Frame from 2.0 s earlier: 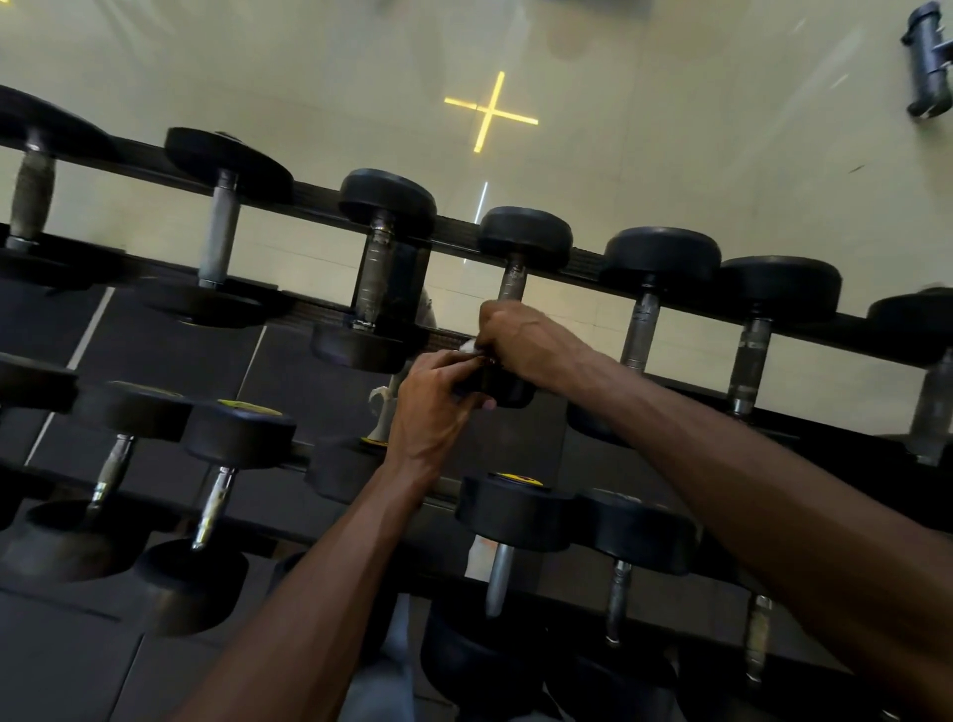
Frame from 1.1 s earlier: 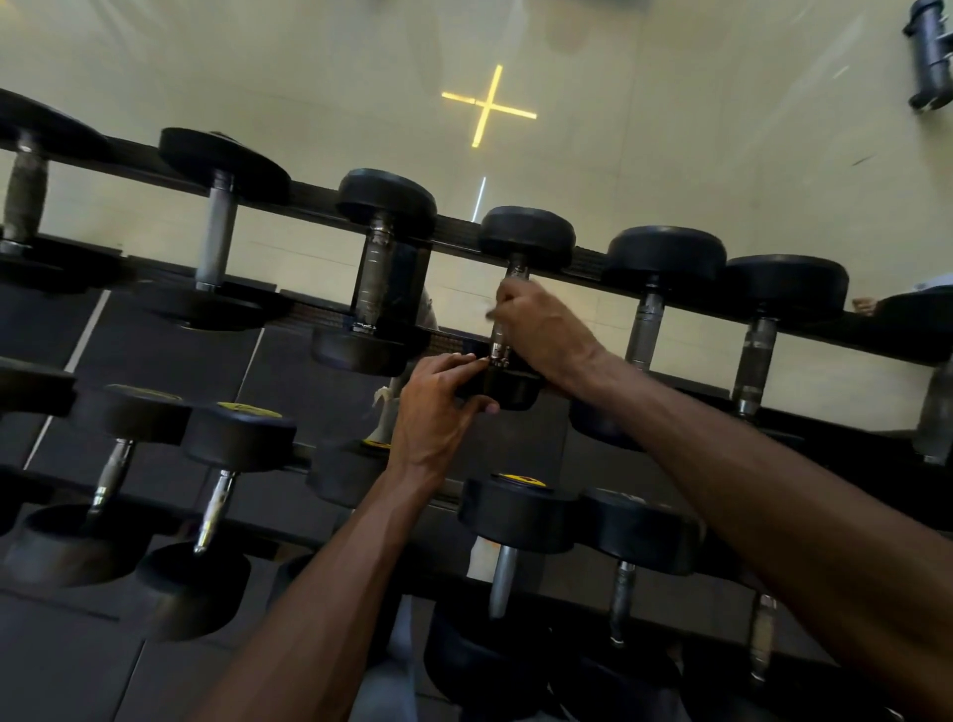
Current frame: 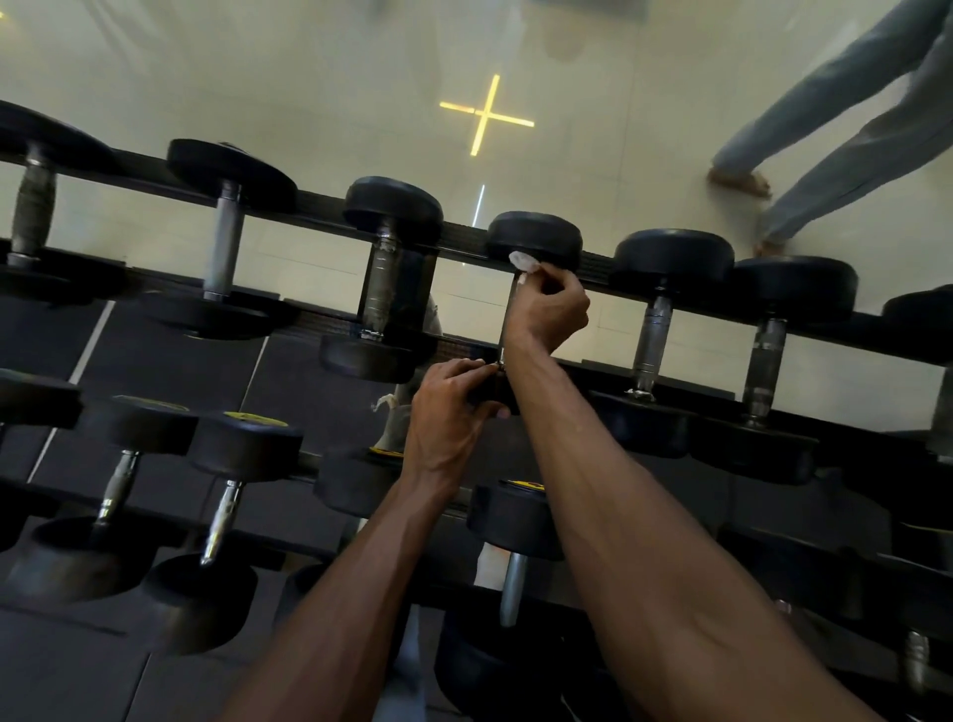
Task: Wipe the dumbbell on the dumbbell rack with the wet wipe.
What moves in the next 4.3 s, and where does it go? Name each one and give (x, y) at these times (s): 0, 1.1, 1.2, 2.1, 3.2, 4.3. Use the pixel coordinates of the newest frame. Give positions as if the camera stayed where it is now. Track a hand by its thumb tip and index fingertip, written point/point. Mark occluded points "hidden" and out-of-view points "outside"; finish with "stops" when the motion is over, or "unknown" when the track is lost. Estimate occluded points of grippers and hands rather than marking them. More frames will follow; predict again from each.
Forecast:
small white wet wipe: (523, 262) (533, 306) (533, 304) hidden (625, 393) (642, 390)
left hand: (507, 408)/(493, 363) (509, 411)/(493, 366) (508, 411)/(492, 366) (504, 414)/(483, 364) (672, 452)/(632, 404) (673, 451)/(633, 404)
right hand: (536, 269)/(539, 264) (533, 302)/(536, 303) (531, 302)/(534, 304) (502, 356)/(496, 355) (642, 392)/(643, 394) (664, 393)/(655, 387)

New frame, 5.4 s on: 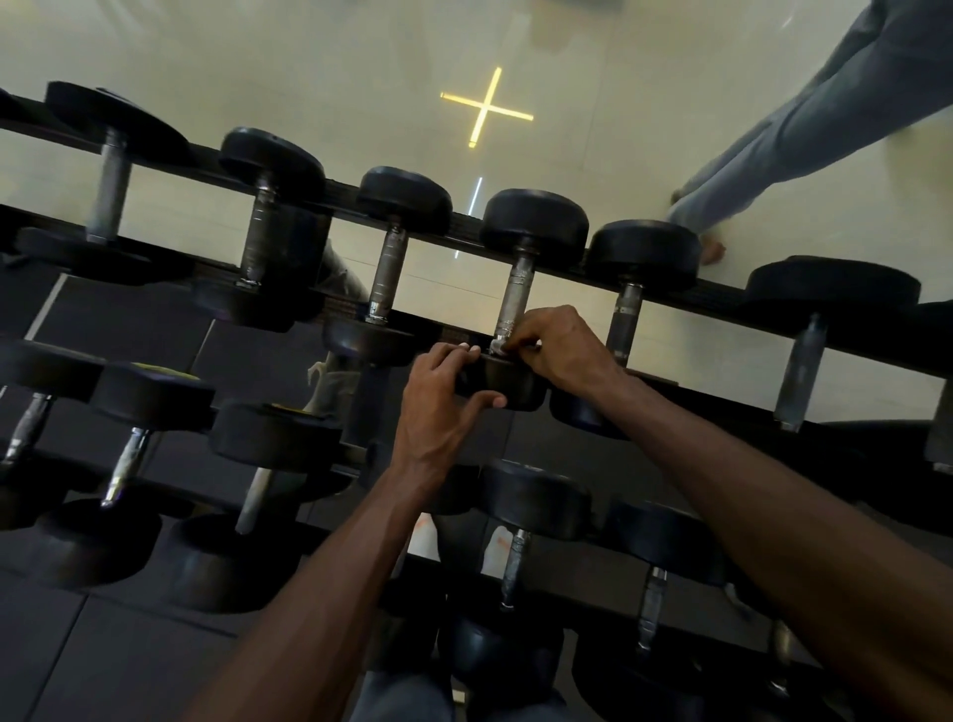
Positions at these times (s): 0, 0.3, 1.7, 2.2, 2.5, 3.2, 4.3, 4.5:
small white wet wipe: (499, 347) (502, 284) (497, 338) (491, 327) (506, 281) (522, 253) (536, 273) (549, 261)
right hand: (517, 352)/(504, 347) (512, 288)/(511, 288) (504, 342)/(500, 346) (492, 338)/(492, 337) (512, 299)/(501, 293) (535, 256)/(538, 249) (528, 285)/(532, 272) (529, 272)/(534, 266)

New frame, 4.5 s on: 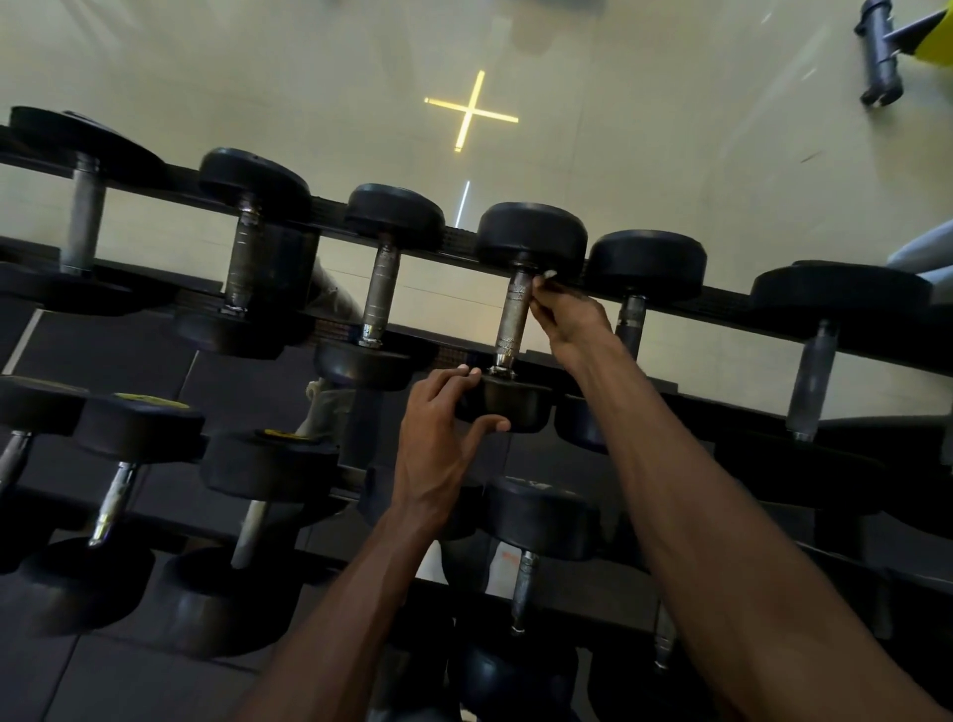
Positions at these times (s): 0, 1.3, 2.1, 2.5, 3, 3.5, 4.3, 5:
small white wet wipe: (548, 275) (505, 278) (529, 318) (524, 349) (524, 363) (483, 356) (613, 329) (614, 394)
left hand: (508, 421)/(476, 377) (503, 421)/(474, 378) (503, 422)/(475, 380) (503, 423)/(476, 379) (504, 423)/(474, 380) (505, 422)/(473, 378) (585, 419)/(568, 381) (636, 447)/(598, 400)
right hand: (527, 287)/(532, 281) (523, 287)/(512, 272) (525, 336)/(509, 326) (528, 361)/(517, 364) (521, 367)/(516, 366) (490, 348)/(482, 350) (614, 328)/(610, 326) (622, 401)/(626, 401)

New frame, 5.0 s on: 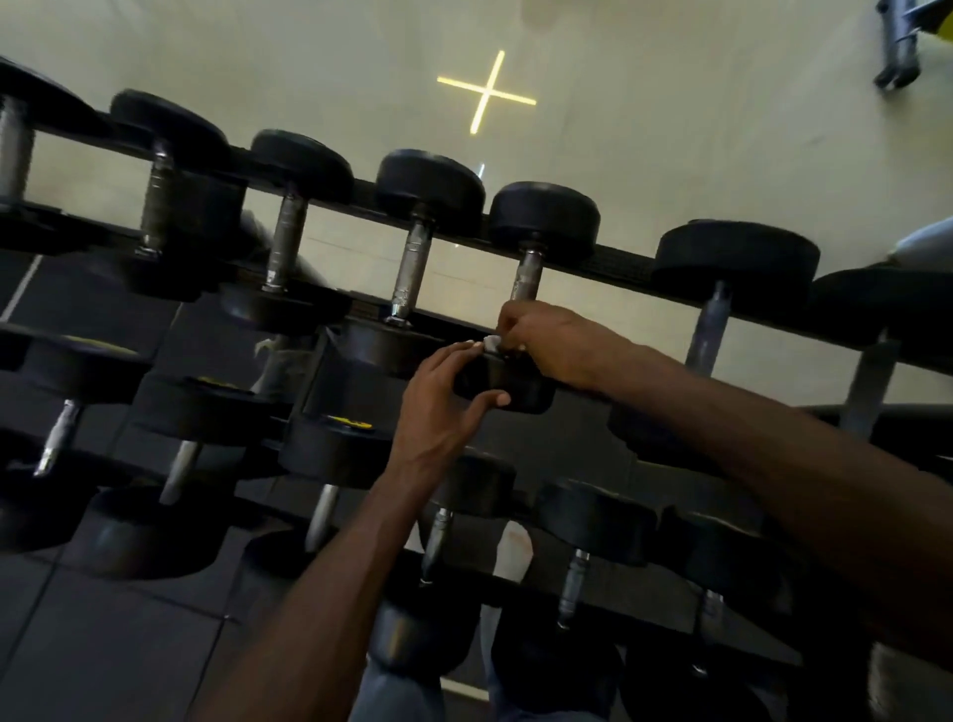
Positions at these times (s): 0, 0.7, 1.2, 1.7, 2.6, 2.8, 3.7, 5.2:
small white wet wipe: (493, 344) (493, 332) (499, 345) (495, 338) (514, 350) (512, 347) (497, 303) (496, 327)
right hand: (494, 350)/(509, 353) (503, 338)/(506, 340) (497, 354)/(510, 353) (503, 347)/(506, 346) (540, 354)/(523, 351) (535, 352)/(521, 348) (515, 317)/(509, 316) (508, 339)/(500, 331)

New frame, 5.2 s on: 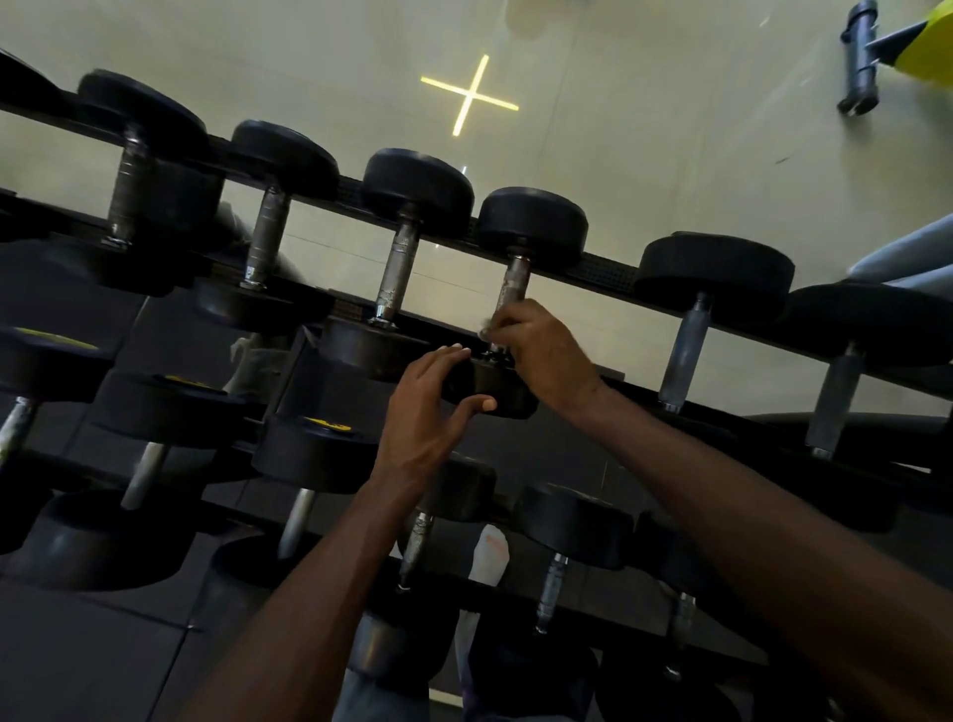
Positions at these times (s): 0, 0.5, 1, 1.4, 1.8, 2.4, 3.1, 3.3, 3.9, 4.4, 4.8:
small white wet wipe: (485, 332) (493, 266) (511, 254) (521, 256) (536, 270) (504, 264) (528, 304) (508, 266) (522, 326) (523, 327) (514, 352)
right hand: (497, 344)/(490, 336) (514, 296)/(504, 289) (530, 298)/(524, 258) (518, 271)/(528, 250) (533, 280)/(528, 274) (519, 277)/(505, 263) (517, 319)/(500, 313) (529, 278)/(515, 261) (517, 343)/(505, 338) (520, 331)/(515, 330) (514, 357)/(507, 345)

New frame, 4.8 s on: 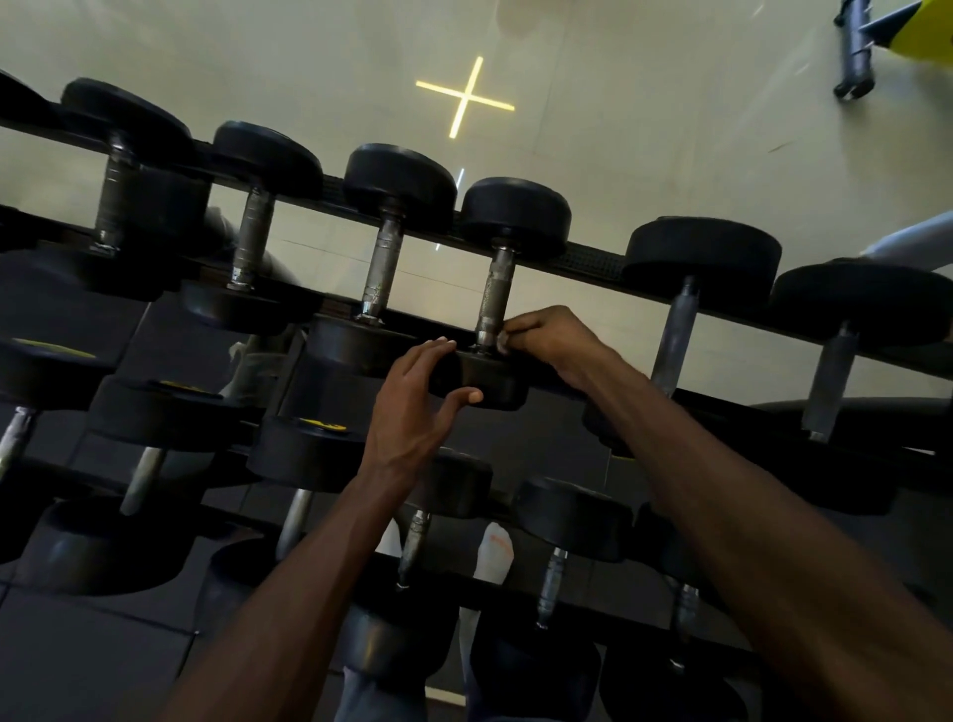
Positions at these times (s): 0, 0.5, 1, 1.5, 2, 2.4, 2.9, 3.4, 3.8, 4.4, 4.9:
small white wet wipe: (502, 344) (501, 337) (500, 329) (498, 320) (640, 338) (681, 362) (662, 390) (659, 392) (656, 393) (665, 393) (672, 340)
left hand: (477, 390)/(451, 344) (476, 390)/(451, 344) (476, 390)/(451, 344) (477, 392)/(450, 344) (652, 430)/(627, 379) (699, 453)/(651, 398) (699, 454)/(652, 399) (717, 463)/(659, 390) (731, 466)/(665, 397) (716, 462)/(663, 397) (714, 463)/(663, 396)
right hand: (503, 349)/(495, 337) (500, 347)/(488, 337) (485, 305)/(482, 317) (516, 320)/(500, 314) (645, 352)/(642, 328) (689, 370)/(680, 359) (693, 398)/(669, 397) (678, 409)/(674, 401) (677, 405)/(675, 407) (681, 411)/(669, 402) (692, 355)/(672, 350)

